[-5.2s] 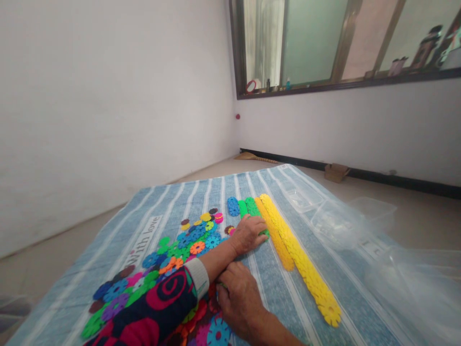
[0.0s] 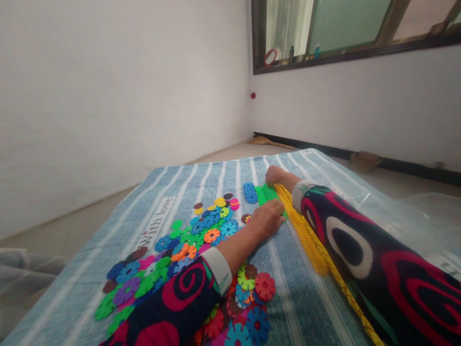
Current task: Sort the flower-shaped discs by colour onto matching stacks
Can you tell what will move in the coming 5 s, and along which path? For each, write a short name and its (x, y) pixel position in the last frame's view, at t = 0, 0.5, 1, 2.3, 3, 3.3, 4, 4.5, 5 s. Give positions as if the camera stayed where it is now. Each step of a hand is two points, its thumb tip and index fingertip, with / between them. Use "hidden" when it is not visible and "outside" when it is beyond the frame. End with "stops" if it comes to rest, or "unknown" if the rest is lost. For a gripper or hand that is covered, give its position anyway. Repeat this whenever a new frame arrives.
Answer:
left hand: (284, 219)/(284, 213) (283, 218)/(284, 212) (284, 218)/(285, 213) (213, 287)/(222, 275) (217, 306)/(224, 293) (218, 308)/(224, 296) (221, 307)/(227, 301) stops

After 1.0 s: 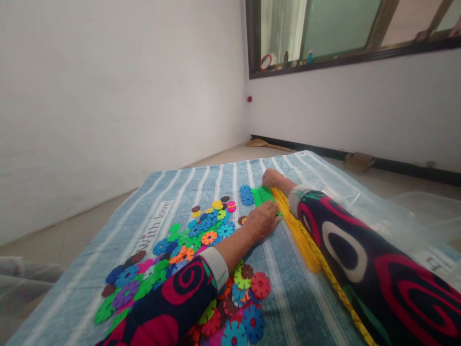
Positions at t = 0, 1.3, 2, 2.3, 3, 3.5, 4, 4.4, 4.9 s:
left hand: (279, 219)/(280, 214) (210, 287)/(218, 276) (214, 306)/(221, 294) (215, 308)/(221, 296) (218, 307)/(224, 301) (217, 307)/(224, 301) (218, 307)/(225, 299) (217, 306)/(222, 303) (218, 309)/(222, 308)

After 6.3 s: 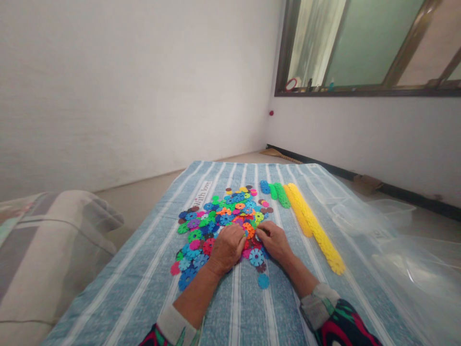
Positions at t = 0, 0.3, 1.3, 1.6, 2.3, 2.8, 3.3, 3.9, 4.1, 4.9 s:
green flower-shaped disc: hidden hidden (254, 226) (255, 225) (258, 218) (272, 205) (284, 201) stops
right hand: (258, 231)/(256, 233) (255, 224)/(255, 227) (256, 223)/(256, 228) (258, 221)/(257, 227) (262, 216)/(261, 220) (276, 203)/(274, 207) (287, 199)/(285, 201) (304, 201)/(301, 202) (311, 210)/(308, 210) (320, 245)/(320, 230)

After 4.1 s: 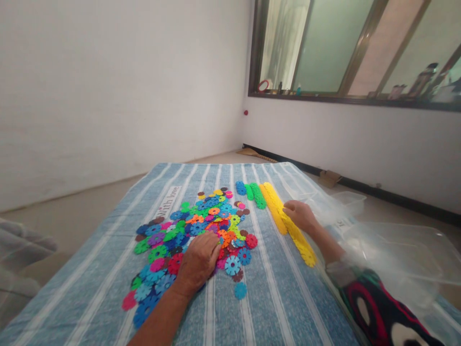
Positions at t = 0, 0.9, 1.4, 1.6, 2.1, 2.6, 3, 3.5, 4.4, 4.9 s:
right hand: (286, 210)/(283, 210) (296, 244)/(295, 228) (294, 241)/(291, 229) (294, 239)/(290, 228) (293, 236)/(290, 226) (292, 234)/(289, 224) (292, 233)/(289, 223) (291, 232)/(288, 223) (296, 227)/(292, 220) (284, 232)/(283, 230)

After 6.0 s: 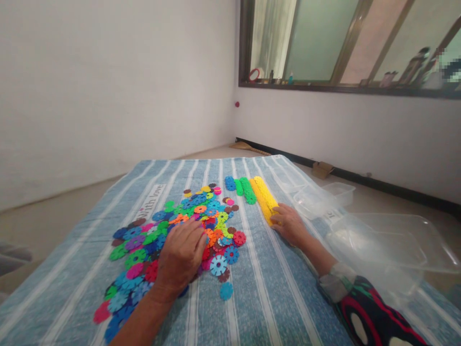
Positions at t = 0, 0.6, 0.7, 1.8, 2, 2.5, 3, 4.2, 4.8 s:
left hand: (208, 237)/(210, 232) (266, 211)/(268, 208) (268, 211)/(269, 210) (267, 211)/(268, 206) (267, 211)/(268, 206) (267, 211)/(268, 207) (267, 210)/(269, 207) (264, 206)/(268, 202) (258, 212)/(261, 215)

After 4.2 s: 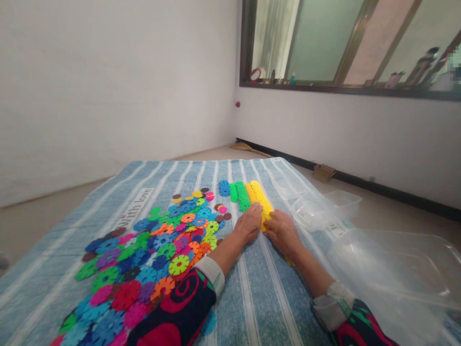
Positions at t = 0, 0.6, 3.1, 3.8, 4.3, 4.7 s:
left hand: (260, 215)/(265, 210) (253, 222)/(256, 226) (225, 277)/(234, 268) (232, 288)/(242, 283) (230, 295)/(239, 298) (232, 310)/(242, 306)
right hand: (265, 232)/(264, 230) (264, 232)/(265, 228) (280, 221)/(274, 216) (230, 253)/(227, 261) (223, 241)/(220, 247) (216, 227)/(215, 223)

